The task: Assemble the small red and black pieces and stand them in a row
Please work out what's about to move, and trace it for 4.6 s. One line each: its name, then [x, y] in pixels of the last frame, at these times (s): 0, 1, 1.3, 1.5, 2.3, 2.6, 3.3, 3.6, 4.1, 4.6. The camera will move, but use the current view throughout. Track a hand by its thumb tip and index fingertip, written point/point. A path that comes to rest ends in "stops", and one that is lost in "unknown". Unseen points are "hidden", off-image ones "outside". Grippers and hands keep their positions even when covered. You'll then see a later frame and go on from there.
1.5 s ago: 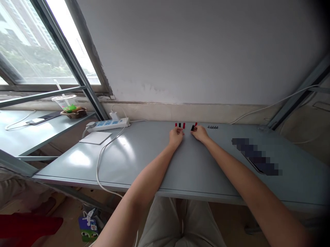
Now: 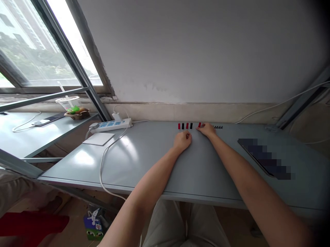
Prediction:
small red piece: [200, 126] [197, 134] [194, 134] [195, 133] [194, 133] [195, 133] [195, 131] [195, 133] [196, 133] [198, 128]
left hand: [190, 136]/[191, 138] [193, 136]/[195, 130] [194, 136]/[196, 134] [191, 134]/[193, 132] [193, 133]/[193, 132] [194, 132]/[194, 134] [194, 130]/[193, 133] [195, 132]/[193, 134] [197, 134]/[194, 135] [192, 131]/[192, 133]
right hand: [197, 128]/[201, 127] [197, 137]/[197, 137] [195, 137]/[195, 138] [195, 137]/[196, 138] [201, 135]/[200, 133] [202, 133]/[201, 131] [202, 133]/[201, 133] [204, 132]/[202, 133] [199, 134]/[196, 132] [198, 132]/[199, 131]

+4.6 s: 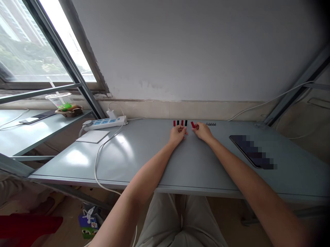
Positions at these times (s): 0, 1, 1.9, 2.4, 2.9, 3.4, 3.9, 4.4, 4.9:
small red piece: [193, 125] [191, 124] [191, 124] [191, 124] [191, 124] [191, 124] [191, 125] [189, 131] [186, 128]
left hand: [187, 128]/[187, 130] [185, 132]/[184, 135] [186, 135]/[185, 137] [186, 135]/[185, 137] [186, 136]/[185, 137] [186, 136]/[185, 138] [186, 136]/[185, 138] [190, 132]/[190, 128] [184, 128]/[185, 127]
right hand: [193, 129]/[194, 128] [193, 131]/[195, 130] [193, 135]/[195, 136] [193, 135]/[195, 136] [193, 135]/[194, 136] [192, 132]/[194, 129] [190, 129]/[191, 129] [191, 134]/[190, 135] [195, 133]/[195, 134]

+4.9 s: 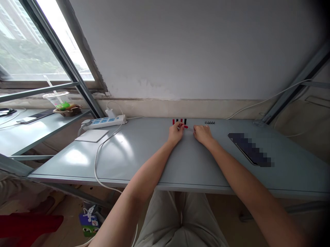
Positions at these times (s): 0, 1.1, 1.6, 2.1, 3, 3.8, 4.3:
small red piece: [185, 127] [190, 127] [192, 121] stops
left hand: [183, 126]/[184, 125] [186, 131]/[187, 128] [185, 132]/[187, 134] [185, 133]/[187, 133] [185, 133]/[187, 134] [183, 131]/[185, 132] [183, 131]/[184, 131]
right hand: [195, 132]/[194, 132] [190, 129]/[190, 130] [191, 124]/[191, 124] [190, 123]/[191, 124] [194, 124]/[193, 124] [185, 129]/[187, 127] [184, 127]/[185, 126]

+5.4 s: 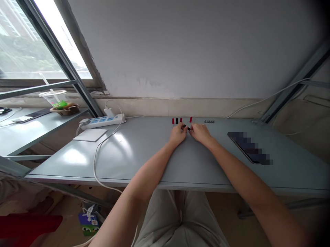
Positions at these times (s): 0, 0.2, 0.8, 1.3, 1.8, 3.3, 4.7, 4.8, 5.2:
small black piece: [187, 128] [185, 125] [186, 128] [187, 127] [194, 123] [191, 121] stops
left hand: [186, 127]/[186, 128] [183, 123]/[183, 126] [187, 131]/[187, 128] [188, 130]/[187, 128] [181, 129]/[183, 129] [182, 131]/[184, 131] [181, 124]/[182, 124] stops
right hand: [191, 131]/[192, 130] [191, 131]/[192, 130] [189, 132]/[187, 132] [188, 131]/[187, 132] [192, 125]/[193, 126] [194, 126]/[193, 126] [193, 126]/[193, 127] [192, 125]/[192, 127] [189, 124]/[188, 129]

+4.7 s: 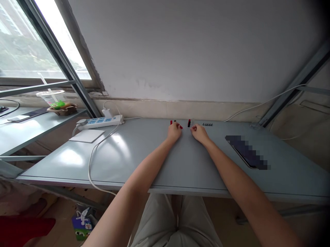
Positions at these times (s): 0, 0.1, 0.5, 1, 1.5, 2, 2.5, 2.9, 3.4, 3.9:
small red piece: [181, 127] [181, 129] [182, 128] [182, 129] [182, 129] [181, 129] [186, 129] [188, 126] stops
left hand: [179, 126]/[180, 126] [178, 128]/[181, 127] [179, 128]/[181, 127] [179, 127]/[181, 128] [184, 130]/[183, 130] [184, 129]/[183, 130] [187, 133]/[186, 132] [188, 129]/[188, 128] [188, 128]/[187, 128] [185, 129]/[184, 122]

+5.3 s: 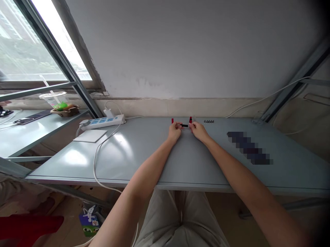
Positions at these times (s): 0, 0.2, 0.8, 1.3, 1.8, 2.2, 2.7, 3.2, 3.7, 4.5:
small red piece: [172, 121] [172, 121] [172, 121] [172, 121] [172, 121] [172, 121] [172, 121] [172, 121] [172, 121] [178, 126]
left hand: [181, 126]/[183, 124] [180, 126]/[182, 124] [179, 126]/[181, 124] [185, 125]/[183, 126] [185, 127]/[184, 127] [185, 130]/[184, 130] [189, 129]/[188, 129] [190, 128]/[190, 128] [188, 125]/[188, 123] [177, 124]/[178, 125]
right hand: [189, 124]/[189, 128] [189, 124]/[189, 127] [187, 129]/[187, 129] [188, 131]/[187, 129] [191, 131]/[190, 130] [195, 129]/[195, 129] stops

